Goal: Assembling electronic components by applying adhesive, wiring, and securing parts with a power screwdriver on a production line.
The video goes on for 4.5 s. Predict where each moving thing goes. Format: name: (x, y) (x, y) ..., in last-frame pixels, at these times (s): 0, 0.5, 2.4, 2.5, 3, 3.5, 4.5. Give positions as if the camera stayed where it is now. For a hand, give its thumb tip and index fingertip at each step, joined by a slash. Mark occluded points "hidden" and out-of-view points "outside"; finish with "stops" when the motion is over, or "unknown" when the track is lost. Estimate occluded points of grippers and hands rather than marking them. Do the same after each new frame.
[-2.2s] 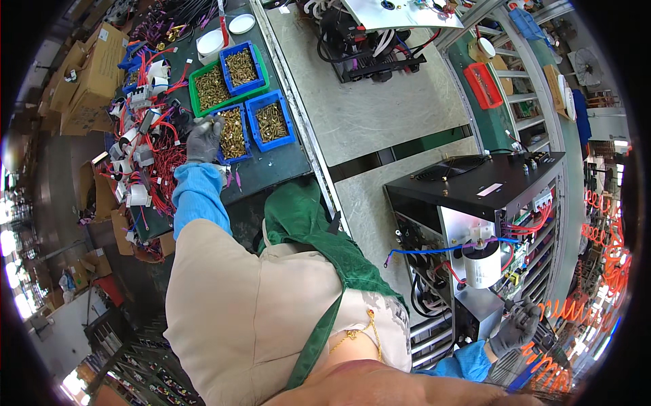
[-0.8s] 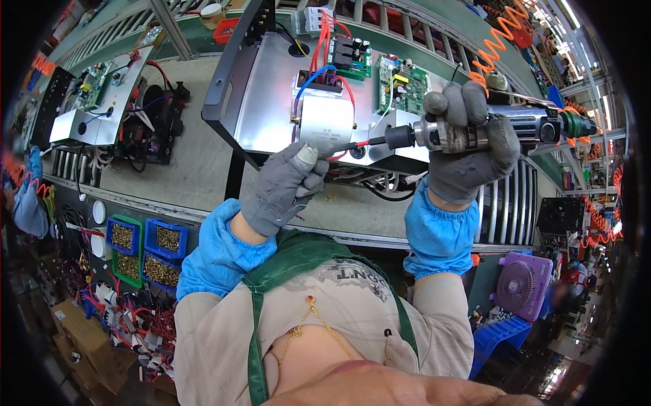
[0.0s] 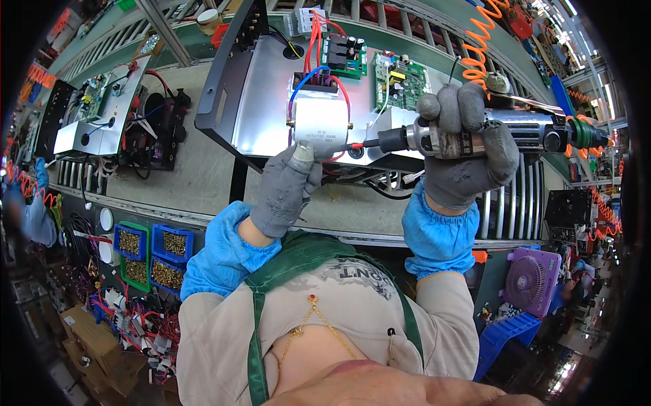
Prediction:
pneumatic screwdriver: (490, 134) (444, 40) (363, 22) (365, 25) (362, 27) (417, 9) (375, 9)
white cylindrical capacitor: (320, 124) (322, 119) (329, 110) (328, 111) (328, 108) (322, 114) (322, 114)
left hand: (305, 147)/(323, 153) (289, 138)/(288, 107) (322, 136)/(326, 86) (319, 141)/(320, 89) (320, 137)/(323, 87) (290, 114)/(281, 92) (271, 118)/(281, 108)
right hand: (504, 139)/(483, 118) (432, 20)/(420, 13) (342, 60)/(341, 40) (337, 58)/(340, 40) (333, 53)/(339, 40) (422, 13)/(371, 16) (383, 2)/(339, 13)

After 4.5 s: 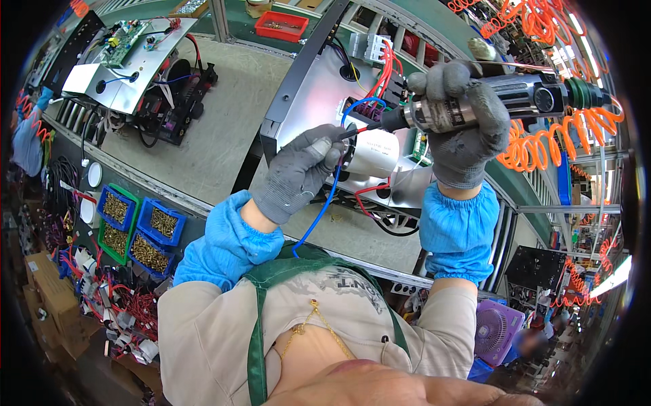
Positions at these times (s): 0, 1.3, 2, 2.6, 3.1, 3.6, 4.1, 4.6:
pneumatic screwdriver: (483, 104) (444, 70) (397, 55) (394, 54) (398, 53) (512, 162) (531, 202) (531, 205)
handful of brass screws: hidden hidden hidden hidden (299, 176) (328, 179) hidden hidden
left hand: (321, 138)/(331, 130) (348, 172)/(337, 169) (344, 167)/(338, 162) (345, 166)/(336, 164) (303, 145)/(326, 160) (311, 134)/(362, 141) (357, 164)/(372, 167) (362, 157)/(374, 162)
right hand: (493, 101)/(451, 87) (406, 68)/(387, 65) (350, 74)/(348, 70) (346, 71)/(348, 57) (350, 66)/(352, 60) (506, 153)/(478, 93) (547, 209)/(532, 176) (546, 213)/(523, 183)

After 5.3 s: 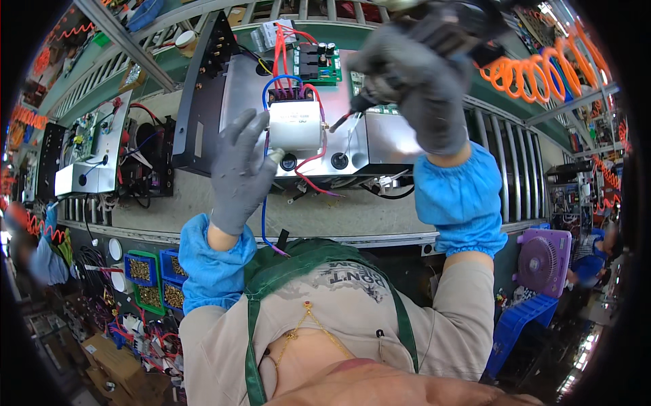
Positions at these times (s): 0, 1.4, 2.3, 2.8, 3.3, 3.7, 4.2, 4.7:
pneumatic screwdriver: (427, 46) (360, 53) (390, 40) (378, 43) (371, 50) (363, 51) (363, 49) (399, 33)
left hand: (275, 154)/(259, 117) (289, 156)/(279, 115) (284, 155)/(274, 114) (283, 154)/(273, 114) (284, 154)/(276, 113) (289, 155)/(278, 114) (289, 155)/(278, 112) (285, 143)/(272, 107)
right hand: (389, 55)/(375, 55) (312, 87)/(314, 66) (343, 51)/(345, 34) (332, 53)/(337, 50) (327, 63)/(336, 47) (325, 71)/(316, 59) (324, 71)/(319, 55) (345, 57)/(347, 53)

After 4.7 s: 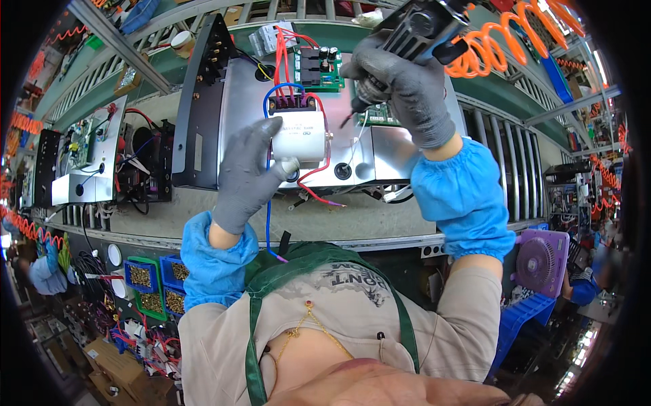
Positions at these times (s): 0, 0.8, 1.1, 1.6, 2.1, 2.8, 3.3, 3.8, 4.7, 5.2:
pneumatic screwdriver: (412, 43) (394, 42) (397, 49) outside outside (365, 10) (229, 83) (230, 83) (276, 88) (308, 65)
grey circuit breaker with red wires: (272, 39) (275, 10) outside (266, 26) (289, 14) (253, 106) (241, 133) (248, 139) (203, 148) (203, 148)
left hand: (289, 153)/(275, 115) (301, 42)/(276, 34) outside (205, 18)/outside (247, 92)/(239, 68) (247, 109)/(243, 70) (255, 146)/(252, 133) (273, 140)/(260, 132) (208, 167)/(214, 154) (221, 152)/(231, 147)
right hand: (354, 67)/(356, 62) (357, 72)/(358, 64) (364, 71)/(358, 57) outside/(379, 0) outside (387, 72)/(303, 29) (240, 122)/(223, 110) (233, 136)/(217, 109) (274, 124)/(256, 81) (299, 107)/(281, 62)

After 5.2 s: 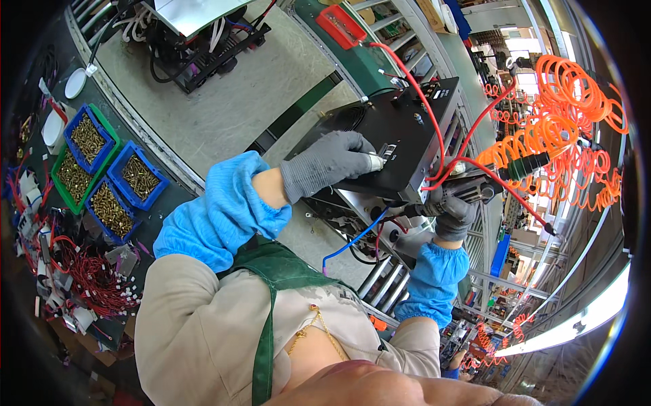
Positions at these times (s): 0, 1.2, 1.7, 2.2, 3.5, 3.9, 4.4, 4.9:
pneumatic screwdriver: (466, 193) (471, 202) (465, 197) (465, 193) (471, 243) (488, 282) (493, 283) (500, 286)
brass screw: hidden hidden hidden hidden hidden hidden (346, 192) (366, 213)
left hand: (378, 167)/(374, 164) (99, 132)/(97, 130) (95, 130)/(95, 129) (93, 140)/(90, 137) (88, 131)/(86, 133) (152, 119)/(159, 107) (339, 183)/(353, 186) (353, 191)/(364, 189)
right hand: (436, 199)/(451, 165) (451, 205)/(453, 197) (438, 198)/(449, 175) (446, 205)/(449, 177) (449, 237)/(466, 207) (481, 282)/(485, 269) (501, 291)/(538, 256) (501, 296)/(538, 265)

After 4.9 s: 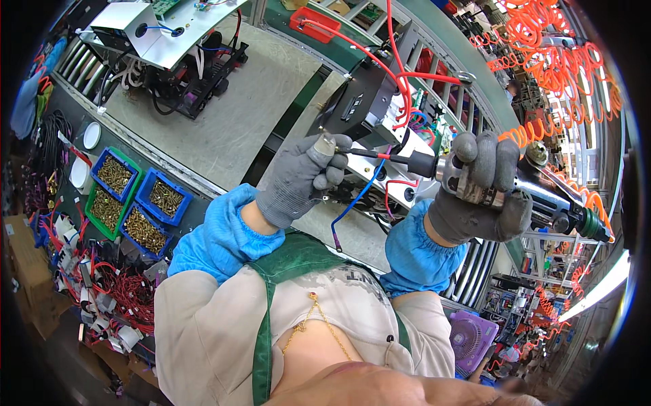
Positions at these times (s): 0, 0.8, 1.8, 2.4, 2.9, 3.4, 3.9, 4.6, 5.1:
pneumatic screwdriver: (514, 193) outside outside outside (269, 22) (270, 37) (269, 37) (258, 42) (271, 45)
grey circuit breaker with red wires: (353, 107) (366, 116) (374, 121) (381, 125) (387, 130) (383, 127) (380, 126) (390, 134) (390, 137)
brass screw: (332, 149) (269, 49) (262, 76) (277, 68) (291, 62) (311, 70) (313, 70) (296, 65) (321, 70)
left hand: (328, 142)/(346, 143) (334, 119)/(379, 118) (350, 127)/(381, 112) (357, 133)/(385, 123) (356, 138)/(395, 130) (358, 136)/(384, 126) (355, 132)/(386, 123) (375, 161)/(402, 156) (391, 181)/(411, 171)
right hand: (521, 206)/(548, 151) outside outside outside (236, 16)/(250, 22) (240, 38)/(259, 40) (244, 39)/(261, 42) (230, 45)/(249, 43) (243, 51)/(257, 51)

